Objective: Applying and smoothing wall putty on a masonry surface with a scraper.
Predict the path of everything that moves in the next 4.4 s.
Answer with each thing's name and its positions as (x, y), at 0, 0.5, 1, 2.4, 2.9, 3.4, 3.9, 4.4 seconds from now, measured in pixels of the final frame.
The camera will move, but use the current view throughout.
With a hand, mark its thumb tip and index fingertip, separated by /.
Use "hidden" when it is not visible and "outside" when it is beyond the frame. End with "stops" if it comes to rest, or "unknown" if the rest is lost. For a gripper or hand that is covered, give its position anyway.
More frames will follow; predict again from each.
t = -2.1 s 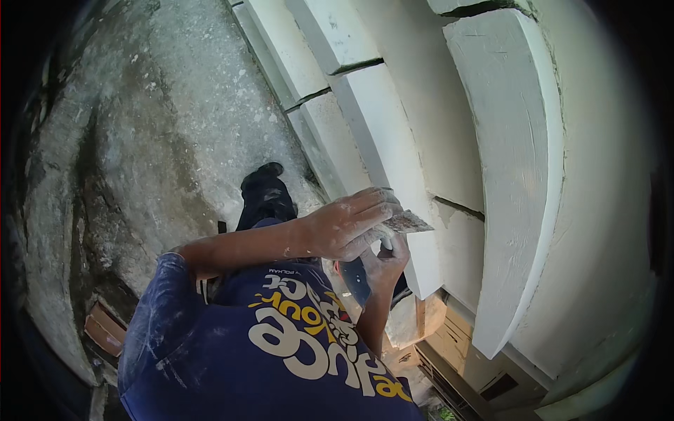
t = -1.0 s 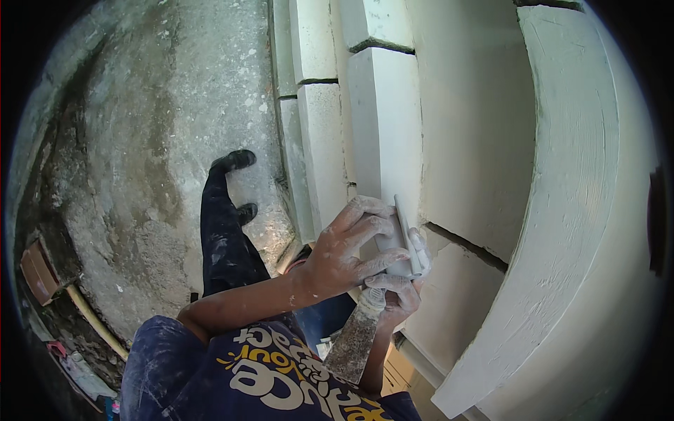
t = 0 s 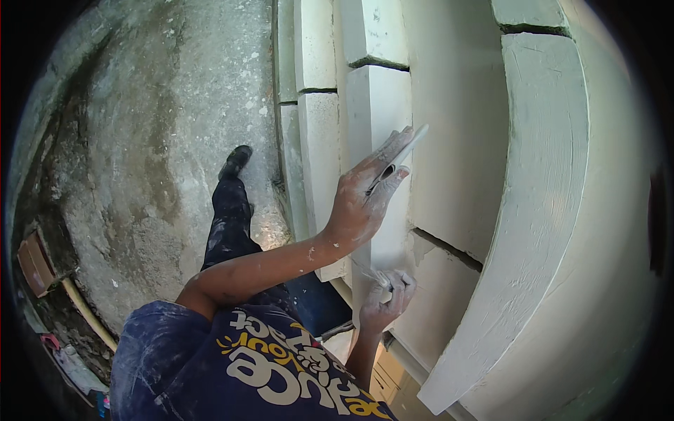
metal putty scraper: (377, 278) (387, 275) (381, 291) (384, 291) (382, 290) (380, 292) (376, 295) (383, 323)
folded pale sandpaper: (402, 156) (463, 172) (454, 167) (473, 128) (467, 83) (475, 79) (470, 103) (455, 138)
left hand: (404, 172)/(404, 138) (469, 209)/(468, 136) (466, 215)/(458, 143) (484, 174)/(487, 126) (481, 126)/(485, 82) (488, 117)/(497, 80) (480, 147)/(493, 111) (464, 173)/(474, 138)
right hand: (377, 281)/(382, 275) (384, 283)/(393, 277) (381, 297)/(392, 288) (383, 296)/(392, 286) (380, 296)/(390, 286) (380, 297)/(389, 286) (377, 302)/(387, 288) (381, 305)/(395, 296)

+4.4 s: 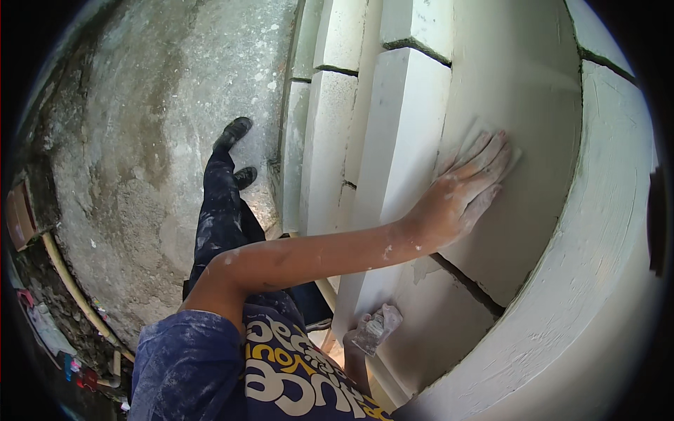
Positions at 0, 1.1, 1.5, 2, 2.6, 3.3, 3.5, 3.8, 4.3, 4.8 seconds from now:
metal putty scraper: (365, 335) (366, 331) (365, 332) (367, 326) (365, 328) (366, 321) (366, 324) (370, 332) (393, 342) (387, 335)
folded pale sandpaper: (489, 151) (490, 105) (493, 109) (485, 98) (483, 179) (515, 144) (522, 135) (490, 192) (476, 207) (504, 176)
left hand: (490, 193)/(510, 156) (491, 154)/(504, 116) (505, 154)/(511, 104) (492, 141)/(503, 109) (490, 203)/(509, 175) (511, 191)/(536, 167) (519, 172)/(548, 147) (488, 228)/(507, 213) (473, 243)/(493, 219) (500, 218)/(525, 191)

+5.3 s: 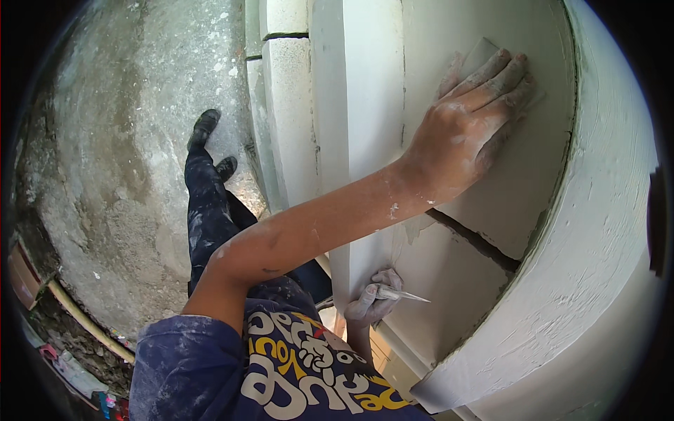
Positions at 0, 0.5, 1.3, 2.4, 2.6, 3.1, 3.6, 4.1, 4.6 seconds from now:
folded pale sandpaper: (499, 74) (493, 105) (502, 99) (498, 140) (466, 171) (431, 190) (445, 163) (468, 141) (452, 124)
left hand: (501, 133)/(527, 102) (484, 164)/(516, 145) (488, 165)/(521, 146) (491, 198)/(525, 187) (466, 216)/(495, 199) (441, 224)/(459, 196) (456, 201)/(478, 178) (479, 193)/(496, 166) (473, 160)/(480, 122)

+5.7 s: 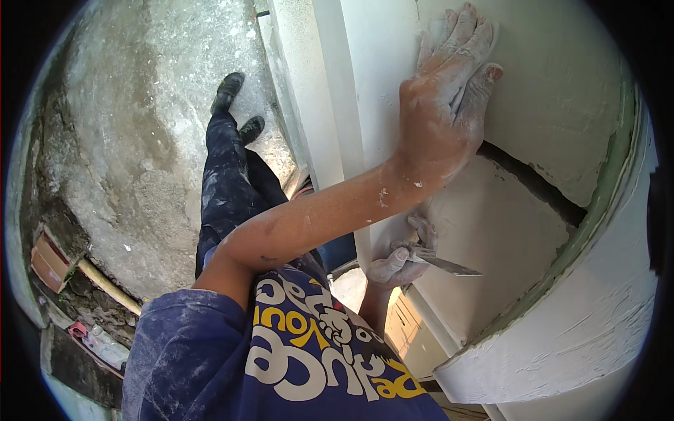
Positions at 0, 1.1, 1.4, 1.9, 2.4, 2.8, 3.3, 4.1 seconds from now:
metal putty scraper: (438, 263) (440, 260) (440, 251) (404, 180) (395, 151) (425, 121) (420, 109) (425, 120)
folded pale sandpaper: (463, 37) (470, 122) (463, 89) (393, 120) (383, 95) (383, 95) (392, 84) (399, 104)
left hand: (493, 96)/(495, 40) (473, 164)/(504, 138) (466, 132)/(491, 96) (400, 140)/(430, 122) (406, 131)/(400, 95) (387, 131)/(395, 111) (392, 118)/(395, 100) (400, 135)/(406, 117)
right hand: (397, 250)/(431, 225) (404, 250)/(426, 225) (408, 246)/(428, 222) (382, 208)/(415, 187) (353, 173)/(384, 156) (341, 139)/(388, 133) (345, 110)/(391, 115) (348, 136)/(383, 123)

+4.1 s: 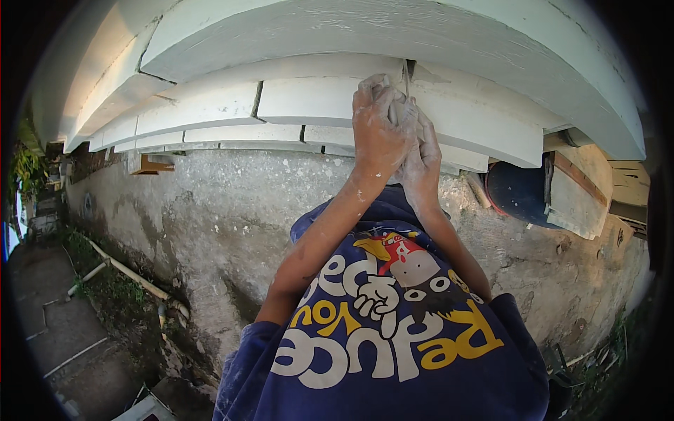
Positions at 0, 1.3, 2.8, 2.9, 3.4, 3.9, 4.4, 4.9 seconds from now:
metal putty scraper: (408, 82) (413, 73) (435, 74) (438, 74) (427, 71) (429, 75) (473, 110) (488, 100)
folded pale sandpaper: (390, 100) (411, 106) (400, 105) (416, 92) (391, 89) (368, 88) (347, 88) (389, 70)
left hand: (410, 104)/(400, 97) (424, 103)/(420, 84) (413, 101)/(410, 74) (422, 102)/(416, 65) (422, 119)/(434, 75) (425, 120)/(435, 77) (360, 75)/(313, 73) (423, 70)/(375, 67)
right hand: (407, 133)/(408, 109) (433, 114)/(423, 96) (434, 98)/(429, 79) (436, 96)/(441, 79) (432, 110)/(435, 92) (435, 115)/(441, 93) (477, 139)/(478, 112) (500, 132)/(495, 105)

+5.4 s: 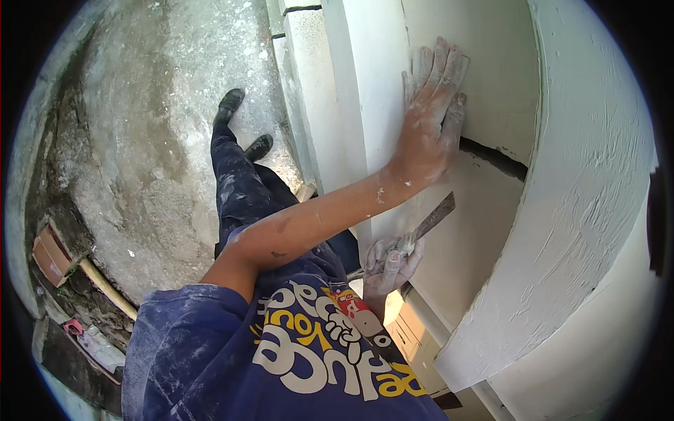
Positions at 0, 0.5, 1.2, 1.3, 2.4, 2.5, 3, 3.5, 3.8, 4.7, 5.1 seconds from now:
metal putty scraper: (423, 226) (409, 241) (424, 240) (424, 239) (427, 232) (425, 232) (401, 208) (293, 62) (304, 48) (359, 112) (334, 53)
folded pale sandpaper: (449, 74) (439, 44) (495, 119) (497, 110) (481, 116) (459, 133) (360, 152) (254, 125) (256, 115) (405, 360) (450, 325)
left hand: (456, 105)/(453, 55) (464, 93)/(460, 39) (496, 146)/(517, 104) (499, 143)/(522, 102) (464, 153)/(498, 123) (444, 170)/(477, 143) (358, 128)/(355, 143) (268, 96)/(261, 117) (286, 73)/(282, 95) (357, 136)/(345, 139) (363, 80)/(349, 86)
right hand: (391, 253)/(417, 230) (377, 262)/(407, 240) (394, 261)/(425, 237) (394, 262)/(425, 237) (391, 259)/(422, 237) (391, 255)/(420, 234) (378, 238)/(402, 215) (245, 145)/(287, 119) (214, 149)/(245, 126) (410, 341)/(429, 365) (455, 307)/(465, 342)

